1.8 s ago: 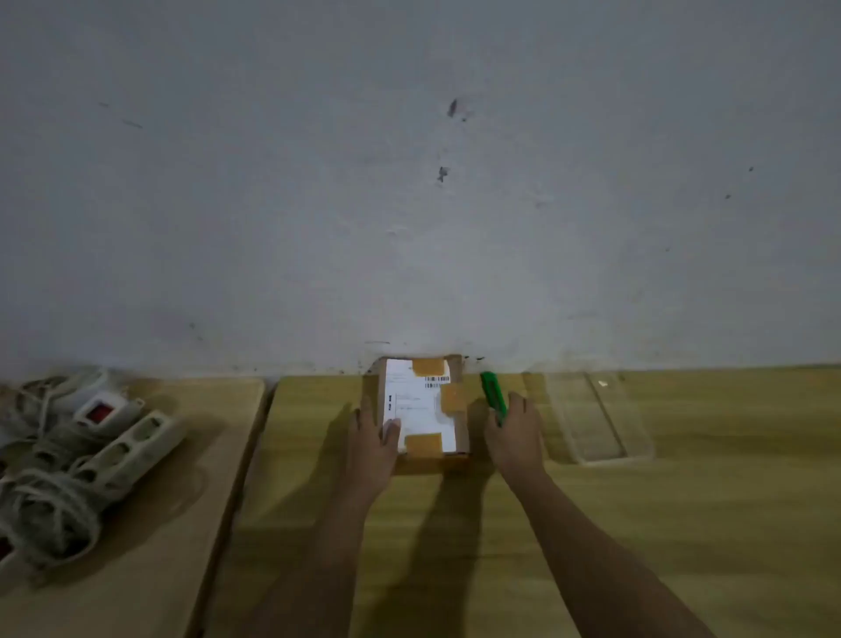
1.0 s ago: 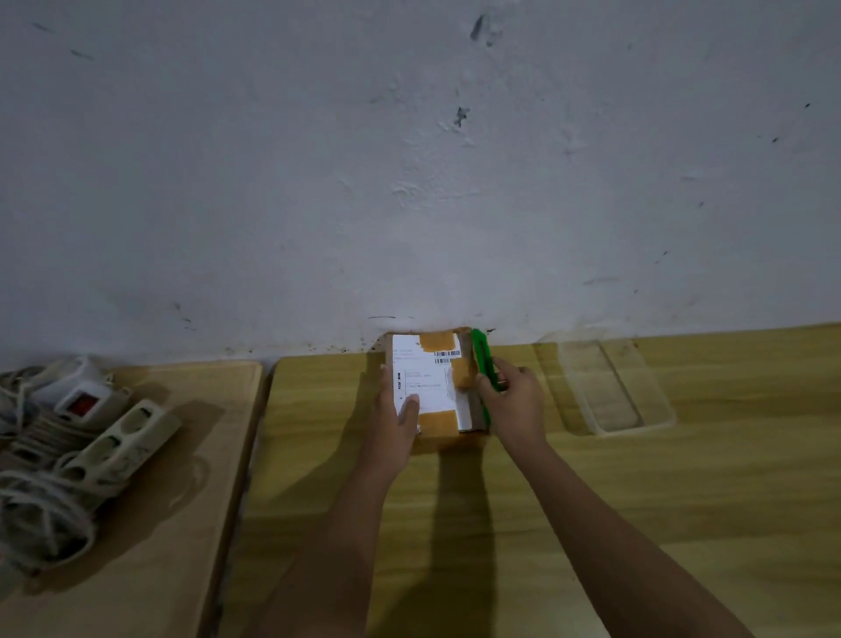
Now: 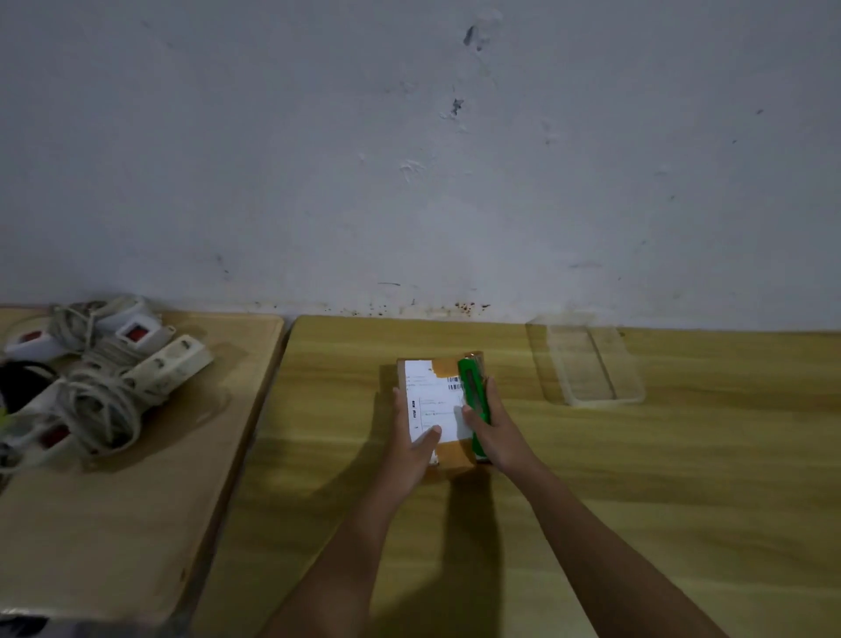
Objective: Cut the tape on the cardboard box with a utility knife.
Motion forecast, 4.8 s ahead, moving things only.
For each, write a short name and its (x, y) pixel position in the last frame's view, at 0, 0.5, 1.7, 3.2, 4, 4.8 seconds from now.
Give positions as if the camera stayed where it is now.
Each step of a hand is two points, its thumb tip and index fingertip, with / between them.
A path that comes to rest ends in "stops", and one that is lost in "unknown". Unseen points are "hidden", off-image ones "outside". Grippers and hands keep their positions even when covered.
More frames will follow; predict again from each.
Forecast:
cardboard box with white label: (443, 409) (486, 507) (457, 444) (455, 444) (471, 461) (510, 474)
green utility knife: (476, 404) (530, 478) (538, 428) (577, 469) (570, 471) (599, 479)
left hand: (441, 428)/(400, 386) (484, 550)/(420, 534) (419, 434)/(389, 403) (418, 434)/(383, 405) (446, 466)/(412, 435) (499, 487)/(460, 439)
right hand: (462, 405)/(490, 374) (527, 497)/(537, 445) (538, 433)/(530, 411) (579, 479)/(573, 454) (571, 482)/(567, 455) (604, 490)/(599, 464)

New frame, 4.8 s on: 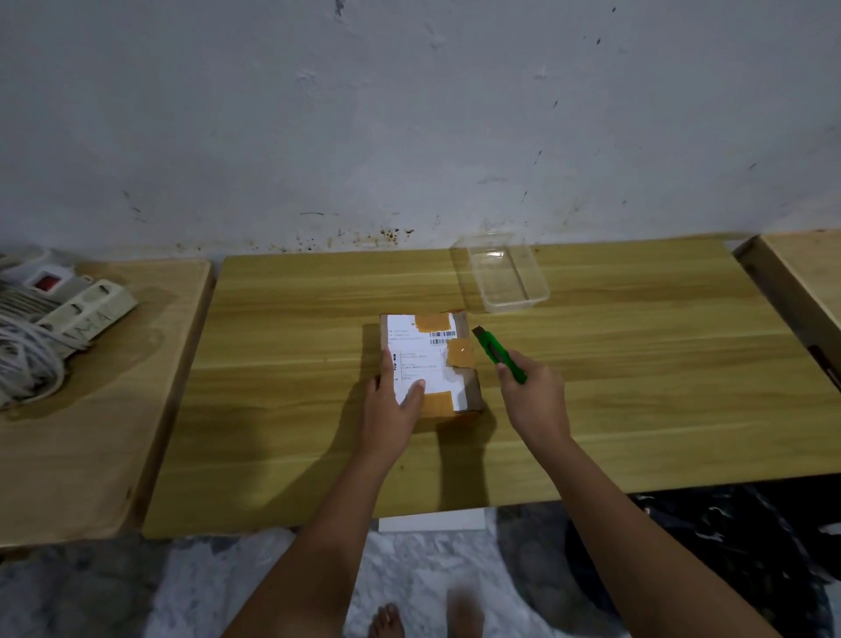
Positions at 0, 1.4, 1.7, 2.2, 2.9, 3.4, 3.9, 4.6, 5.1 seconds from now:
cardboard box with white label: (430, 366) (428, 359) (428, 358) (428, 358) (426, 363) (415, 348) (388, 357) stops
green utility knife: (501, 355) (487, 342) (489, 356) (501, 390) (512, 361) (505, 357) (466, 347) (462, 348) (489, 387)
left hand: (419, 376)/(384, 342) (421, 370)/(382, 341) (421, 369)/(383, 341) (420, 369)/(381, 342) (410, 368)/(375, 326) (433, 354)/(416, 307) (412, 371)/(377, 336) (435, 382)/(391, 342) (423, 379)/(387, 347)
right hand: (503, 361)/(502, 345) (492, 350)/(486, 357) (494, 367)/(489, 371) (505, 399)/(498, 387) (517, 368)/(519, 352) (507, 364)/(510, 349) (469, 352)/(469, 338) (470, 358)/(466, 366) (490, 396)/(492, 374)

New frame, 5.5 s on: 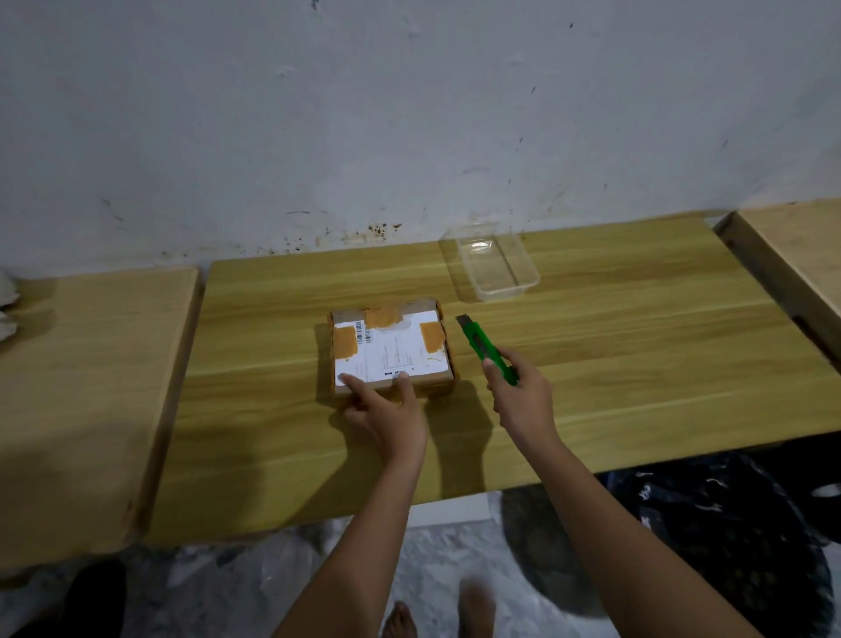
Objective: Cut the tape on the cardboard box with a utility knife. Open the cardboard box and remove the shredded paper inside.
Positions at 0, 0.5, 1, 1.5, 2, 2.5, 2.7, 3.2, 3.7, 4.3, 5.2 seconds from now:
cardboard box with white label: (390, 349) (357, 321) (355, 304) (355, 303) (355, 308) (337, 357) (356, 371) (399, 375) (398, 377) (400, 364) (402, 360)
green utility knife: (488, 350) (467, 329) (416, 280) (405, 259) (411, 256) stops
left hand: (403, 372)/(341, 372) (328, 322)/(296, 306) (327, 296)/(304, 272) (328, 300)/(307, 273) (325, 326)/(303, 309) (279, 382)/(260, 368) (290, 372)/(282, 356) (340, 373)/(336, 354) (340, 373)/(336, 352) (340, 372)/(337, 353) (345, 367)/(336, 348)
right hand: (485, 356)/(492, 343) (469, 332)/(469, 310) (420, 282)/(423, 261) (410, 266)/(417, 249) (378, 253)/(368, 251) (403, 327)/(400, 329) (427, 372)/(429, 376) (454, 405)/(448, 397) (435, 400)/(431, 400) (438, 262)/(433, 261) (441, 312)/(456, 275)

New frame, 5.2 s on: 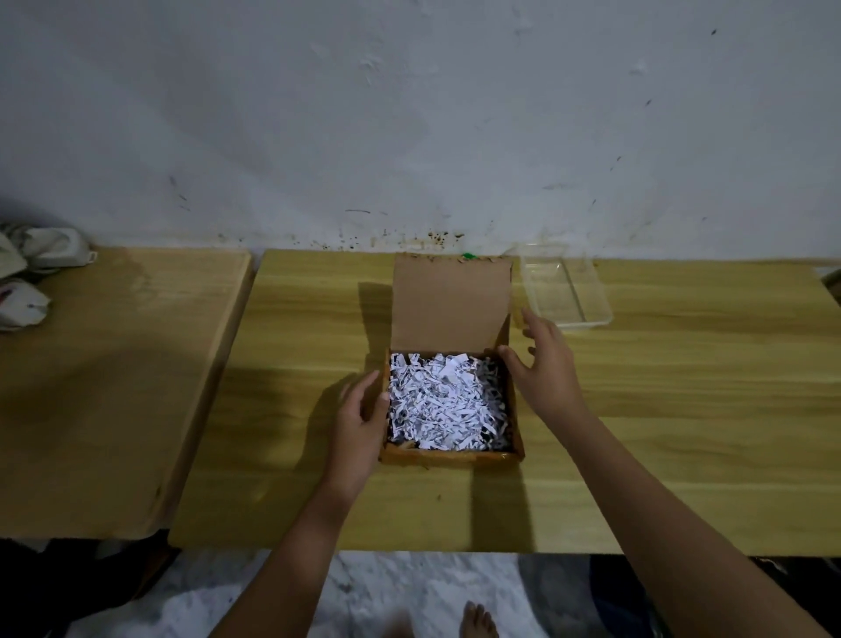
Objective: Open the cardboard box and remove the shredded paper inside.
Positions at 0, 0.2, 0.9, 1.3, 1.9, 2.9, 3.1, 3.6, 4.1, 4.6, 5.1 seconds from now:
large bunch of white shredded paper: (448, 401) (448, 401) (448, 410) (449, 410) (452, 409) (592, 359) (665, 389) (676, 415) (670, 421) (680, 419) (674, 413)
left hand: (388, 389)/(381, 366) (441, 397)/(428, 347) (427, 420)/(440, 370) (422, 420)/(433, 380) (440, 426)/(436, 379) (593, 409)/(578, 306) (663, 431)/(647, 334) (694, 450)/(664, 370) (668, 457)/(661, 369) (653, 431)/(659, 372) (437, 364)/(439, 354)
right hand: (500, 344)/(521, 304) (476, 415)/(472, 355) (466, 441)/(452, 368) (468, 442)/(451, 363) (459, 419)/(451, 364) (590, 403)/(575, 318) (669, 422)/(652, 351) (687, 445)/(675, 379) (687, 447)/(683, 375) (732, 455)/(718, 381) (534, 400)/(525, 370)

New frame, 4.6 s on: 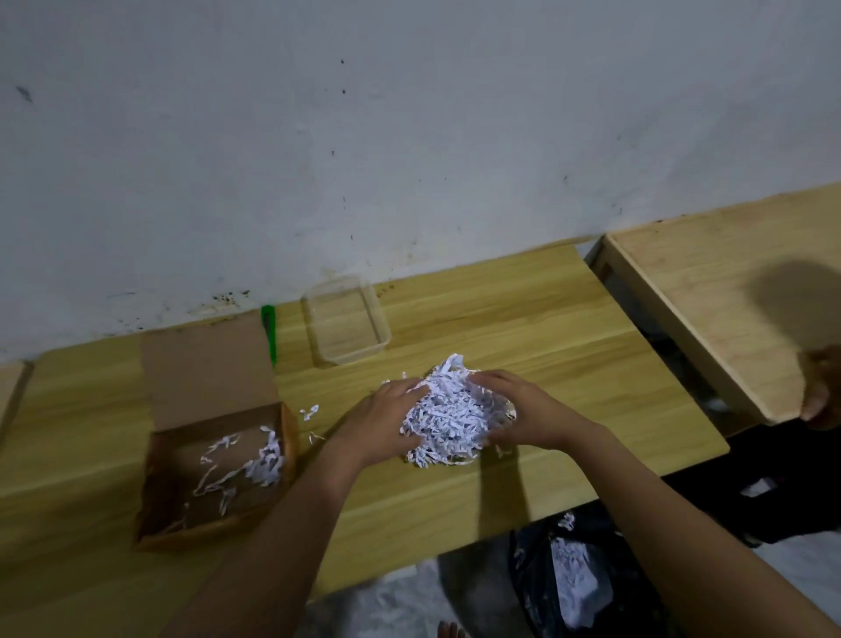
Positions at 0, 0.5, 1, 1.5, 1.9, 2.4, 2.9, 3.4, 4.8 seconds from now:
cardboard box with white label: (215, 454) (215, 454) (248, 450) (248, 451) (246, 453) (247, 452) stops
small clump of white paper shreds: (260, 463) (260, 463) (225, 466) (188, 474) (193, 482) (194, 484) (197, 481) (209, 452) (211, 450)
left hand: (425, 436)/(427, 378) (174, 440)/(182, 427) (152, 462)/(161, 439) stops
right hand: (483, 439)/(468, 375) (273, 448)/(262, 420) (242, 460)/(242, 442) (236, 457)/(222, 433) (211, 461)/(197, 441) (200, 462)/(188, 447) (206, 514)/(191, 523) (213, 503)/(186, 506) (212, 468)/(219, 438)

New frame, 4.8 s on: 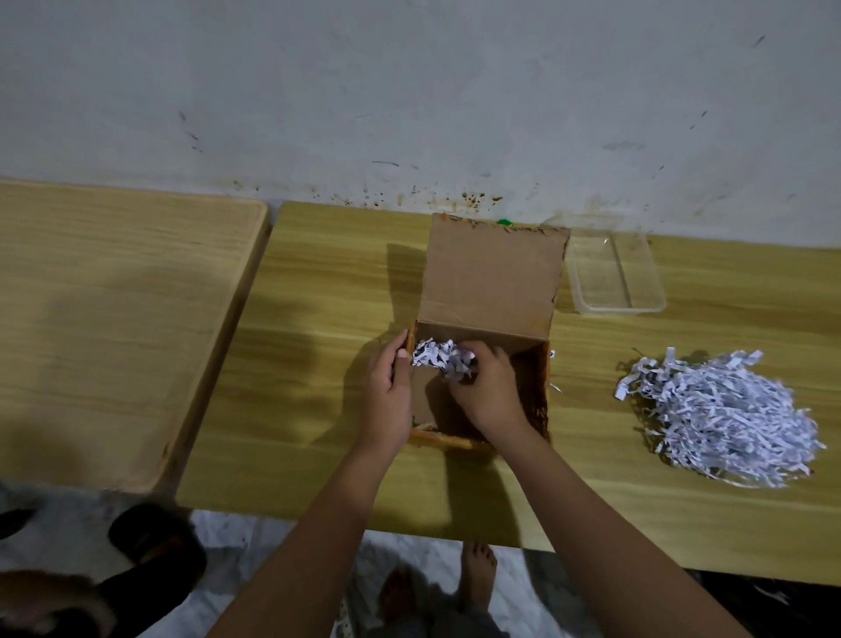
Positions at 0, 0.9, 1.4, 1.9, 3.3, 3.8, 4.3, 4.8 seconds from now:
small clump of white paper shreds: (444, 358) (425, 352) (469, 335) (631, 391) (609, 392) stops
right hand: (449, 377)/(455, 348) (418, 360)/(413, 352) (468, 344)/(476, 335) (631, 398)/(638, 377) (439, 385)/(420, 374) (454, 386)/(449, 371) (414, 392)/(408, 377) (410, 387)/(407, 386)

